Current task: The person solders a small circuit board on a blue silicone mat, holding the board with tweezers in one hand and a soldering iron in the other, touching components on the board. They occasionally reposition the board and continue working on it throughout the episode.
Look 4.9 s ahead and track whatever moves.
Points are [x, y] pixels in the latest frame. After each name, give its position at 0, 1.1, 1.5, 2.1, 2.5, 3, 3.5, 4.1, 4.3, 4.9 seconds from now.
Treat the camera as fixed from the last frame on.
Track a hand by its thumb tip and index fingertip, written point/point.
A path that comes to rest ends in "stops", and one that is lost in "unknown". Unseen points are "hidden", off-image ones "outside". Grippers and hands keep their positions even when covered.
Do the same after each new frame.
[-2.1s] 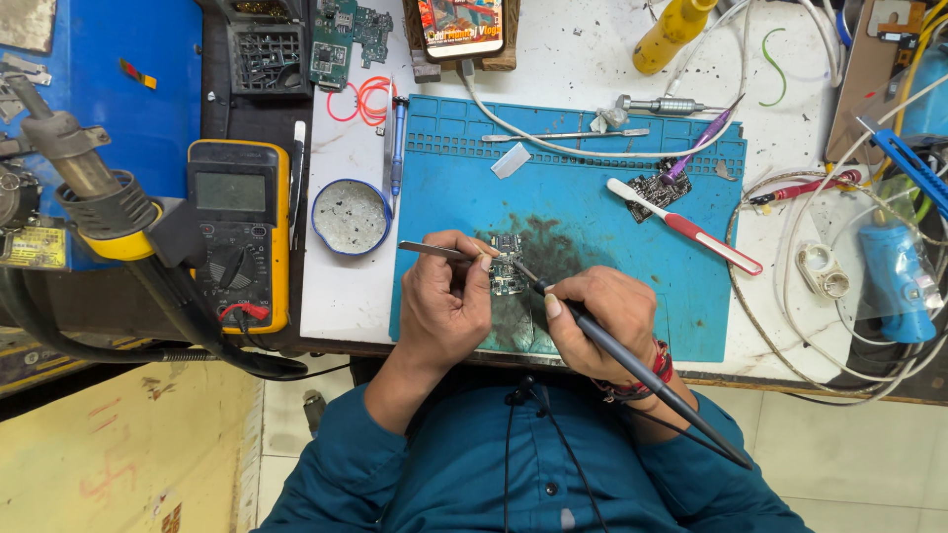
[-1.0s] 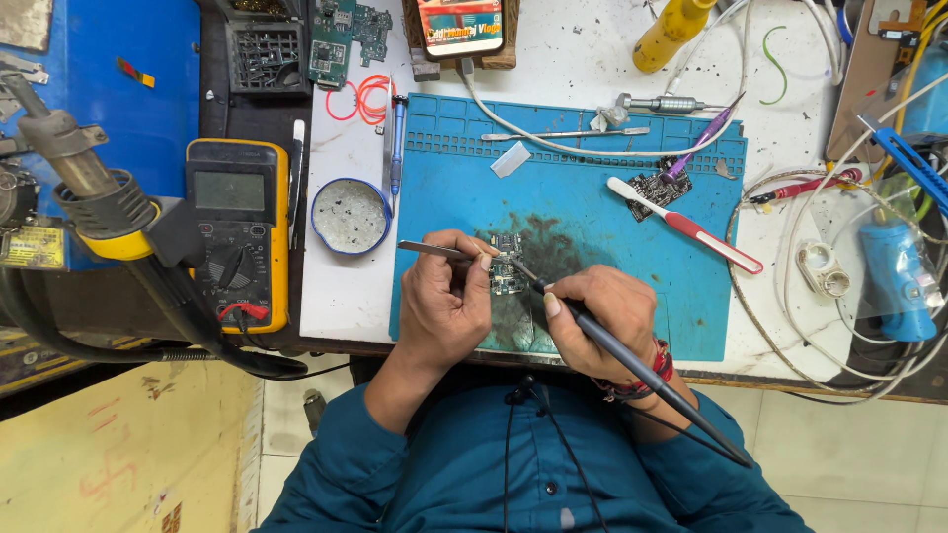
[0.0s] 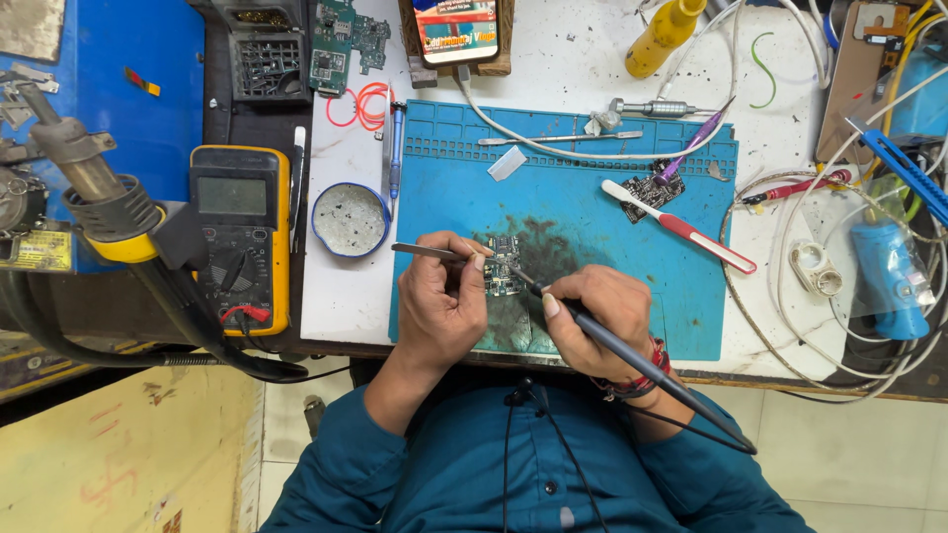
dark grey soldering iron: [612, 343] [611, 321] [623, 335] stops
right hand: [551, 296]/[555, 292] [560, 275]/[578, 255] [558, 292]/[563, 289] [550, 293]/[555, 291] stops

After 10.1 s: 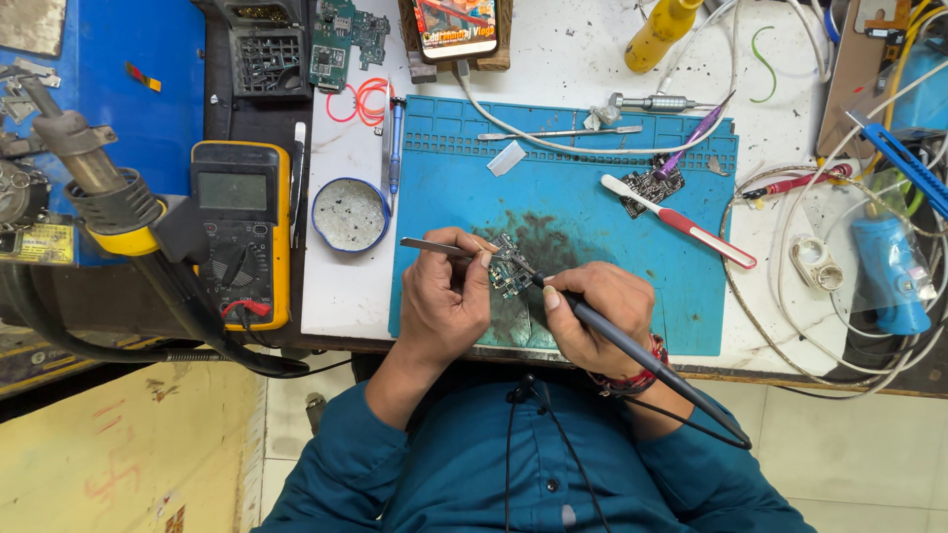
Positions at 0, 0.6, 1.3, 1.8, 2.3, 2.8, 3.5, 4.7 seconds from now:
dark grey soldering iron: [615, 335] [599, 308] [622, 320] [622, 322] [623, 324] stops
right hand: [548, 287]/[555, 283] [556, 275]/[578, 259] [545, 282]/[561, 278] stops

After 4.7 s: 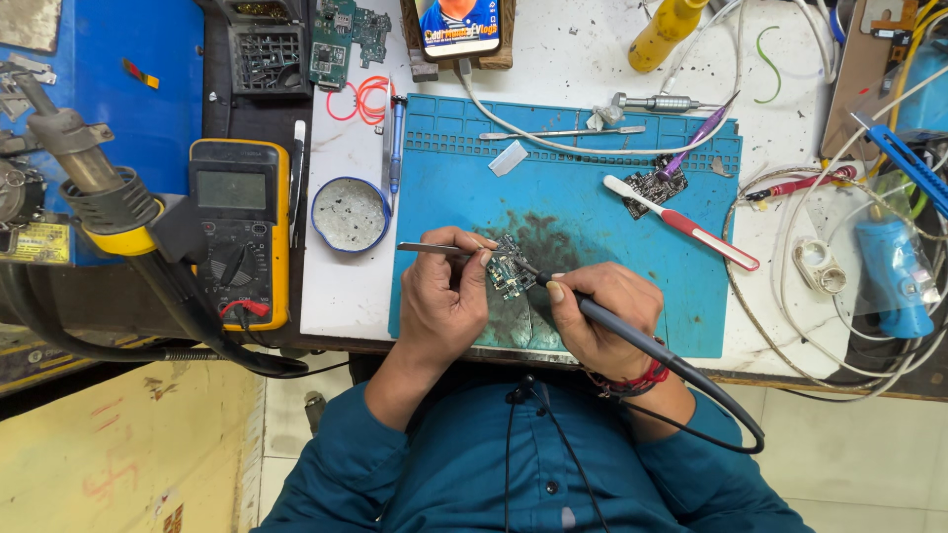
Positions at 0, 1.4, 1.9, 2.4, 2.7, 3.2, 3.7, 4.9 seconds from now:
dark grey soldering iron: [625, 330] [629, 337] [622, 334] [592, 323] [565, 332] [622, 314] [626, 327] [621, 332]
left hand: [485, 251]/[470, 240] [487, 254]/[475, 242] [484, 252]/[469, 241] [468, 253]/[452, 246] [477, 247]/[459, 237] [483, 250]/[468, 241] stops
right hand: [550, 282]/[561, 285] [556, 282]/[568, 292] [555, 281]/[566, 290] [549, 271]/[554, 255] [520, 292]/[525, 272] [561, 269]/[576, 255] [554, 281]/[557, 283] [550, 285]/[555, 285]

